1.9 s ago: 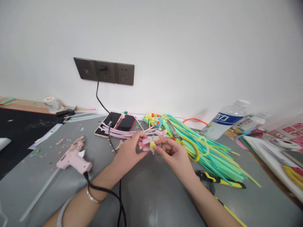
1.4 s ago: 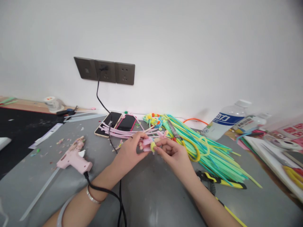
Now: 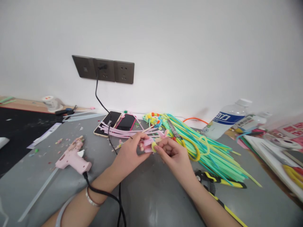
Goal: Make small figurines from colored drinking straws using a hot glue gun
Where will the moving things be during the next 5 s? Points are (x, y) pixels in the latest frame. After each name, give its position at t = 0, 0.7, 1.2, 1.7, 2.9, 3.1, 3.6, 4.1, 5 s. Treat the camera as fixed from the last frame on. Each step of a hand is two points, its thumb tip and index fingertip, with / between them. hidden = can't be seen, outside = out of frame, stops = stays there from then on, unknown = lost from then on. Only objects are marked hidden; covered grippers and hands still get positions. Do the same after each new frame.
pink pipe-cleaner figurine with yellow and blue trim: (152, 144) (149, 135) (158, 140) (160, 144) (150, 136) (148, 134) (149, 134) (157, 148) (147, 134)
left hand: (149, 150)/(148, 140) (146, 144)/(142, 134) (153, 153)/(148, 140) (157, 152)/(158, 141) (153, 145)/(151, 137) (150, 142)/(148, 135) (150, 145)/(147, 133) (152, 152)/(153, 141) (147, 142)/(144, 130)
right hand: (154, 145)/(161, 153) (162, 141)/(159, 155) (162, 141)/(161, 148) (164, 141)/(162, 145) (154, 151)/(156, 144) (157, 147)/(157, 140) (153, 149)/(153, 137) (151, 152)/(149, 142) (151, 148)/(151, 143)

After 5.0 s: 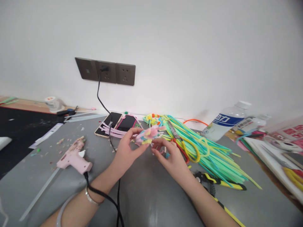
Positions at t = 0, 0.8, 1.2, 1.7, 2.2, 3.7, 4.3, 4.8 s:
pink pipe-cleaner figurine with yellow and blue trim: (147, 135) (148, 135) (150, 137) (151, 137) (152, 140) (151, 135) (154, 134) (154, 133)
left hand: (147, 143)/(144, 131) (152, 143)/(153, 137) (153, 145)/(155, 137) (152, 147)/(154, 138) (153, 150)/(153, 140) (147, 135)/(146, 129) (154, 146)/(155, 140) (151, 144)/(156, 142)
right hand: (152, 149)/(151, 143) (149, 153)/(149, 143) (147, 155)/(148, 147) (147, 155)/(148, 149) (149, 153)/(148, 146) (160, 141)/(157, 151) (156, 147)/(151, 152) (153, 148)/(147, 149)

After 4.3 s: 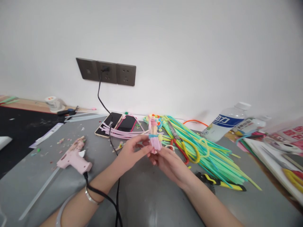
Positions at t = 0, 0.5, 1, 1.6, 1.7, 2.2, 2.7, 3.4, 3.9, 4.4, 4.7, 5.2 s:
pink pipe-cleaner figurine with yellow and blue trim: (154, 134) (154, 134) (153, 133) (152, 133) (152, 134) (148, 132) (148, 131) (144, 129) (130, 120) (128, 119) (131, 120) (138, 123)
left hand: (154, 147)/(156, 141) (151, 145)/(156, 142) (152, 143)/(153, 141) (151, 143)/(148, 144) (151, 143)/(148, 144) (153, 146)/(152, 143) (151, 144)/(148, 140) (147, 142)/(138, 142) (139, 134)/(131, 134) (135, 131)/(130, 132) (137, 131)/(132, 131) (142, 135)/(138, 133)
right hand: (156, 147)/(151, 153) (153, 148)/(147, 149) (153, 147)/(149, 146) (154, 145)/(151, 148) (153, 146)/(153, 149) (154, 145)/(154, 147) (158, 142)/(157, 140) (165, 171)/(152, 169) (143, 160)/(141, 166) (138, 149)/(136, 150) (145, 145)/(143, 146) (154, 136)/(155, 136)

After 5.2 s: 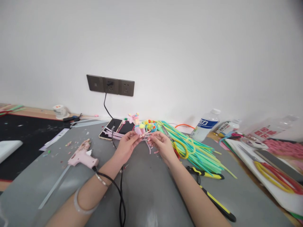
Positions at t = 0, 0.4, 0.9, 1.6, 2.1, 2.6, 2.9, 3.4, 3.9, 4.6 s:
pink pipe-cleaner figurine with yellow and blue trim: (137, 125) (140, 127) (143, 128) (147, 136) (146, 138) (146, 144) stops
left hand: (141, 134)/(138, 134) (143, 136)/(140, 136) (145, 139)/(140, 133) (146, 146)/(148, 133) (146, 141)/(150, 135) (150, 141)/(151, 140) (150, 142)/(148, 137) (146, 136)/(147, 138) (145, 135)/(146, 136) (144, 135)/(146, 135)
right hand: (150, 136)/(151, 136) (152, 135)/(153, 137) (154, 133)/(155, 136) (156, 132)/(157, 133) (154, 133)/(155, 135) (151, 136)/(153, 138) (149, 137)/(151, 139) (149, 138)/(151, 140) (149, 138)/(149, 139) (149, 137)/(148, 139)

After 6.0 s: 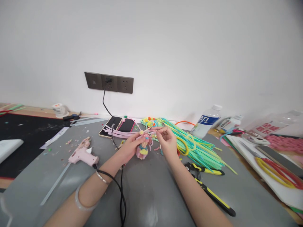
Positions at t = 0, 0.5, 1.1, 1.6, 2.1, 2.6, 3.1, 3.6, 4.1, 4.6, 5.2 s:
left hand: (149, 136)/(150, 136) (150, 140)/(152, 141) (148, 137)/(147, 137) (145, 134)/(143, 135) (144, 133)/(143, 134) (142, 131)/(142, 133) (142, 131)/(142, 134) (141, 131)/(141, 133) (141, 130)/(141, 134) (141, 130)/(141, 132) (141, 130)/(139, 135)
right hand: (156, 131)/(159, 134) (158, 131)/(162, 134) (160, 128)/(161, 130) (152, 132)/(152, 132) (149, 136)/(147, 136) (151, 136)/(151, 138) (154, 133)/(152, 129) (153, 138)/(151, 135) (152, 135)/(153, 134) (151, 135)/(154, 136) (150, 141)/(147, 137)

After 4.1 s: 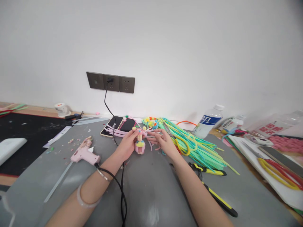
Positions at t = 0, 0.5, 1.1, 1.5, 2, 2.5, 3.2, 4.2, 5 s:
left hand: (142, 129)/(142, 134) (142, 129)/(142, 132) (142, 130)/(141, 134) (142, 130)/(141, 135) (143, 130)/(141, 133) (145, 132)/(143, 134) (146, 134)/(147, 135) (147, 134)/(148, 136) (139, 128)/(137, 128)
right hand: (153, 134)/(155, 133) (152, 135)/(155, 136) (151, 140)/(148, 137) (150, 135)/(152, 136) (150, 136)/(149, 134) (147, 137)/(149, 134) (148, 137)/(149, 137) (149, 137)/(154, 141) (151, 136)/(152, 137)

